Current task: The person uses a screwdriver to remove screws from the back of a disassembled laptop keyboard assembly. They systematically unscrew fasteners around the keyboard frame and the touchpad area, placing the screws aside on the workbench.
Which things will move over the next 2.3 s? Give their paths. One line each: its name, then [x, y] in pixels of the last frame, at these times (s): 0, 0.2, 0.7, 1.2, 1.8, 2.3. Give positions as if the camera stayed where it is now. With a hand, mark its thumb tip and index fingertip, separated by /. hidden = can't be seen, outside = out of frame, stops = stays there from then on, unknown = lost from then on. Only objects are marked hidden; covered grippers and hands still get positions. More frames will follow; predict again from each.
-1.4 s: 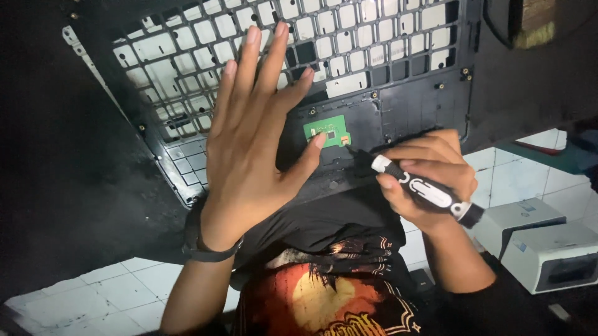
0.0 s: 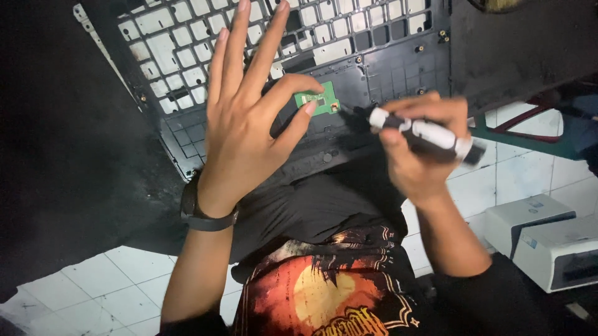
black and white screwdriver: [422, 133] [420, 88] [419, 83] [416, 86] [423, 84] [418, 86]
right hand: [381, 130]/[409, 112] [377, 82]/[397, 81] [373, 77]/[386, 84] [371, 81]/[378, 98] [377, 79]/[395, 79] [373, 82]/[387, 83]

